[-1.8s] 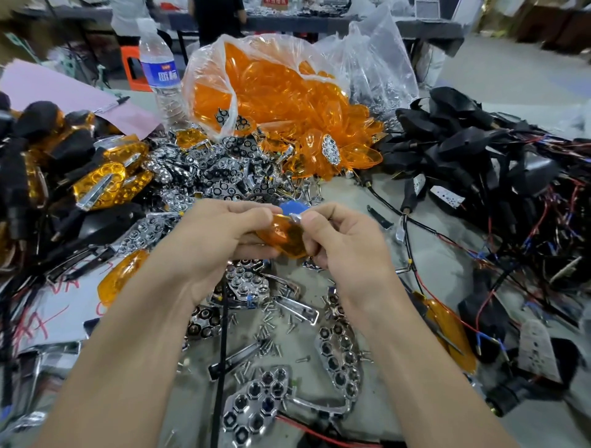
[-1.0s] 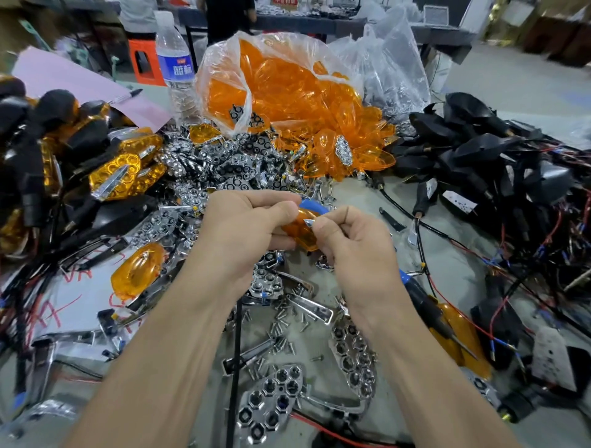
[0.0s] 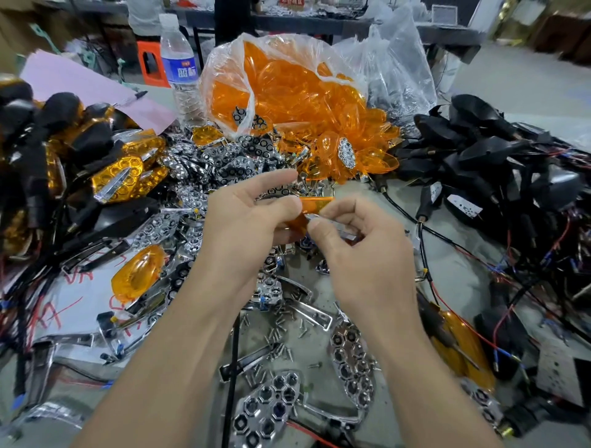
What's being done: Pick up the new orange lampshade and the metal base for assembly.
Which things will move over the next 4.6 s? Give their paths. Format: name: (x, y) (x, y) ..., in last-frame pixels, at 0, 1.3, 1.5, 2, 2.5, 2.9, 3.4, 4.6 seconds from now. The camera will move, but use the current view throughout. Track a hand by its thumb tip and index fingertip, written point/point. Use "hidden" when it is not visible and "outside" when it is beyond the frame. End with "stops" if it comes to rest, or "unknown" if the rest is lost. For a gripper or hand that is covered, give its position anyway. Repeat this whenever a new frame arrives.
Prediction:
orange lampshade: (307, 211) (310, 224) (311, 227) (305, 222) (321, 212) (313, 218) (310, 237) (300, 282)
chrome trim strip: (331, 224) (327, 244) (328, 247) (311, 239) (330, 226) (323, 227) (309, 250) hidden
left hand: (296, 204)/(298, 178) (328, 256)/(335, 207) (327, 254)/(331, 209) (323, 249)/(331, 209) (321, 231)/(319, 193) (308, 230)/(313, 209) (304, 234)/(308, 203) (303, 227)/(315, 216)
right hand: (313, 220)/(320, 223) (338, 254)/(328, 233) (332, 255)/(330, 235) (322, 247)/(324, 224) (339, 238)/(330, 216) (332, 230)/(326, 215) (313, 262)/(314, 248) (420, 232)/(431, 221)

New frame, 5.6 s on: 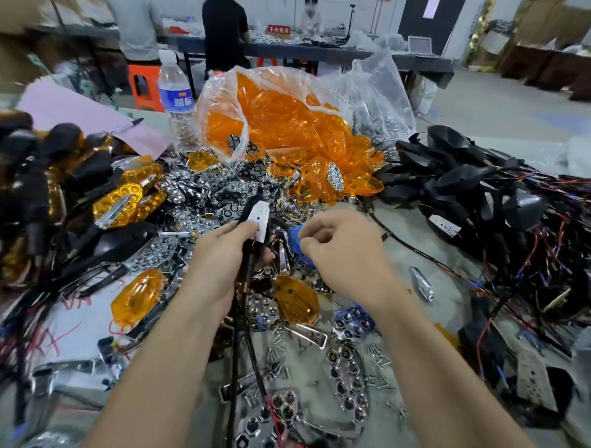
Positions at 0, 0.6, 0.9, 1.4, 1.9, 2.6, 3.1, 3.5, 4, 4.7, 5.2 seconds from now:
black lamp housing with white LED board and cable: (255, 223) (266, 218) (273, 223) (277, 234) (223, 225) (242, 223) (251, 228) (254, 233) (264, 234) (274, 236) (281, 237)
chrome multi-hole reflector base: hidden hidden hidden hidden hidden (256, 218) (260, 226) (265, 228) (271, 226) (270, 224) (278, 224)
left hand: (254, 225)/(261, 233) (274, 222)/(288, 216) (277, 230)/(292, 218) (279, 234)/(290, 218) (232, 225)/(234, 222) (251, 226)/(257, 202) (249, 218)/(256, 199) (264, 223)/(268, 206) (263, 225)/(274, 201) (264, 226)/(271, 193) (274, 246)/(278, 195)
right hand: (305, 239)/(298, 245) (273, 214)/(267, 209) (274, 222)/(260, 211) (280, 233)/(267, 217) (280, 203)/(283, 204) (253, 248)/(255, 217) (249, 255)/(260, 223) (252, 253)/(266, 218) (258, 250)/(267, 216) (279, 236)/(273, 206) (284, 236)/(282, 214)

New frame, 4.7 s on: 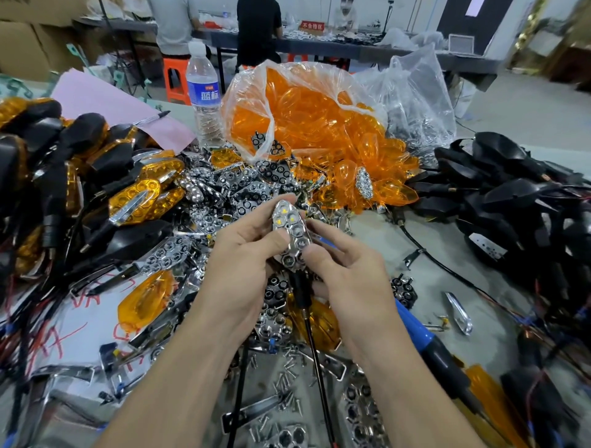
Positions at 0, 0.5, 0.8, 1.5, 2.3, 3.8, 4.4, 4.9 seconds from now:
orange lampshade: (316, 321) (316, 321) (316, 321) (316, 321) (316, 321) (316, 321) (316, 321) (333, 301)
black lamp housing with white LED board and cable: (294, 251) (301, 252) (294, 248) (272, 228) (288, 253) (298, 262) (295, 269) (290, 276)
chrome multi-hole reflector base: (290, 235) (299, 235) (290, 229) (264, 213) (280, 239) (295, 251) (290, 253) (288, 263)
left hand: (284, 235)/(294, 200) (293, 260)/(302, 203) (289, 253)/(290, 200) (263, 237)/(260, 181) (286, 248)/(292, 214) (285, 226)/(298, 226) (294, 244)/(299, 249) (291, 255)/(307, 251)
right hand: (300, 250)/(295, 217) (305, 249)/(305, 225) (305, 249)/(303, 234) (295, 284)/(299, 263) (301, 246)/(283, 265) (294, 251)/(302, 279) (346, 266)/(335, 288) (310, 303)/(321, 308)

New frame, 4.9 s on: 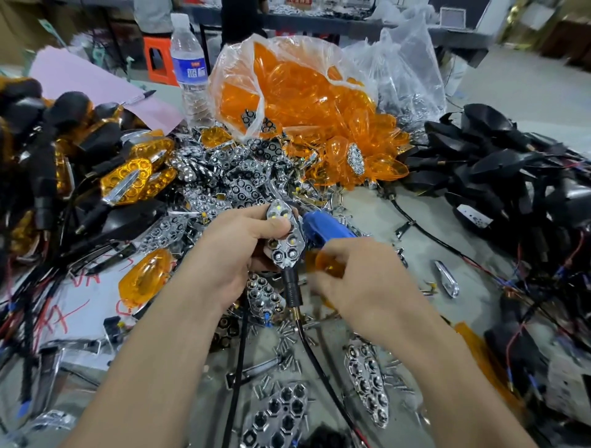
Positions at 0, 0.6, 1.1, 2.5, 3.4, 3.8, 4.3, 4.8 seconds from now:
orange lampshade: (328, 263) (310, 247) (307, 233) (309, 235) (310, 232) (318, 222) (321, 224) (313, 219)
chrome trim strip: hidden (311, 264) (318, 237) (315, 241) (308, 234) (310, 228) (312, 234) (301, 227)
black lamp housing with white LED board and cable: (286, 248) (283, 231) (289, 244) (295, 245) (298, 244) (340, 232) (342, 225) (333, 226)
chrome multi-hole reflector base: (284, 236) (282, 220) hidden hidden hidden hidden hidden hidden
left hand: (287, 228)/(301, 224) (296, 222)/(302, 212) (304, 227)/(315, 211) (301, 215)/(311, 206) (298, 200)/(312, 201) (299, 194)/(298, 180) (288, 191)/(317, 196) (298, 191)/(308, 193)
right hand: (307, 273)/(317, 277) (305, 251)/(317, 213) (293, 254)/(295, 202) (292, 262)/(298, 202) (296, 245)/(306, 209) (296, 250)/(313, 215) (305, 260)/(320, 206) (299, 243)/(304, 205)

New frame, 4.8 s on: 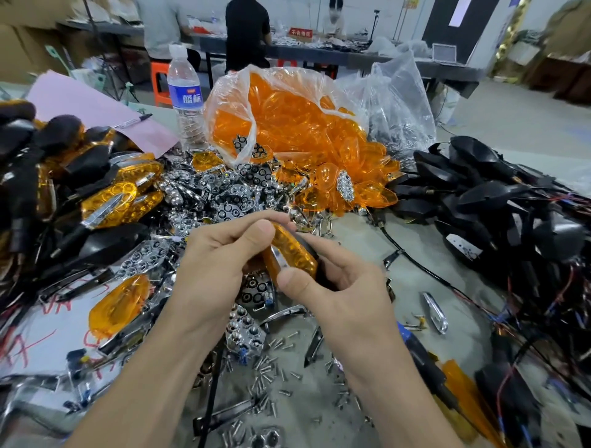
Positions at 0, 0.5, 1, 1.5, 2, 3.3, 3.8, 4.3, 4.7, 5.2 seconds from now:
orange lampshade: (290, 253) (285, 263) (293, 253) (306, 251) (307, 255) (316, 261) (304, 268) (382, 231) (346, 240) (361, 253)
chrome trim strip: (280, 259) (291, 276) (294, 257) (316, 254) (318, 258) (326, 266) (314, 270) (392, 236) (341, 267) (352, 266)
black lamp housing with white LED board and cable: (312, 259) (307, 251) (302, 269) (290, 253) (291, 257) (301, 267) (288, 276) (361, 227) (333, 229) (336, 246)
left hand: (277, 222)/(289, 224) (268, 214)/(302, 215) (283, 229)/(296, 222) (296, 263)/(305, 223) (302, 254)/(307, 224) (306, 254)/(320, 229) (298, 244)/(310, 230) (349, 296)/(363, 215) (351, 275)/(335, 205) (339, 277)/(330, 221)
right hand: (276, 277)/(284, 236) (296, 271)/(292, 242) (280, 280)/(286, 235) (295, 271)/(308, 218) (305, 276)/(293, 243) (305, 279)/(302, 271) (281, 269)/(298, 230) (354, 253)/(359, 223) (342, 239)/(341, 220) (342, 279)/(359, 239)

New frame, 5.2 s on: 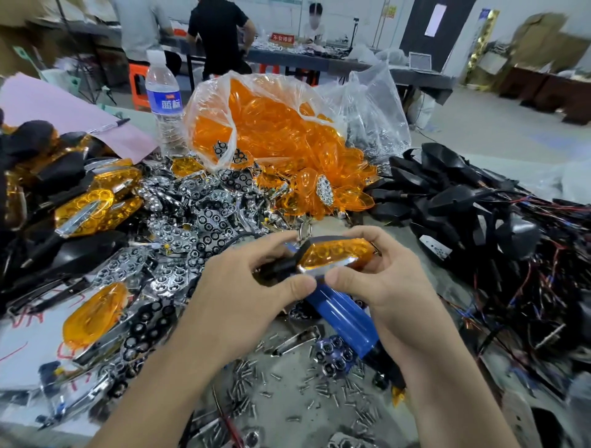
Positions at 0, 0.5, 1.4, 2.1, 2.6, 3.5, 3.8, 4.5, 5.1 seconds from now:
orange lampshade: (336, 255) (319, 245) (289, 277) (285, 291) (278, 266) (290, 260) (294, 257) (309, 248) (299, 254)
chrome trim strip: (328, 268) (315, 230) (301, 263) (288, 285) (285, 262) (323, 257) (336, 256) (319, 244) (307, 242)
black lamp housing with white LED board and cable: (312, 249) (302, 234) (283, 248) (290, 257) (288, 252) (301, 243) (300, 242) (330, 246) (313, 272)
left hand: (315, 279)/(306, 225) (306, 242)/(318, 221) (302, 245)/(317, 227) (290, 260)/(307, 230) (296, 278)/(312, 241) (302, 265)/(310, 227) (312, 268)/(302, 231) (307, 265)/(294, 219) (292, 265)/(299, 242)
right hand: (318, 281)/(334, 242) (325, 249)/(318, 243) (294, 263)/(275, 249) (292, 258)/(278, 241) (296, 273)/(272, 249) (307, 265)/(304, 229) (314, 257)/(305, 231) (338, 236)/(310, 244) (330, 240)/(303, 257)

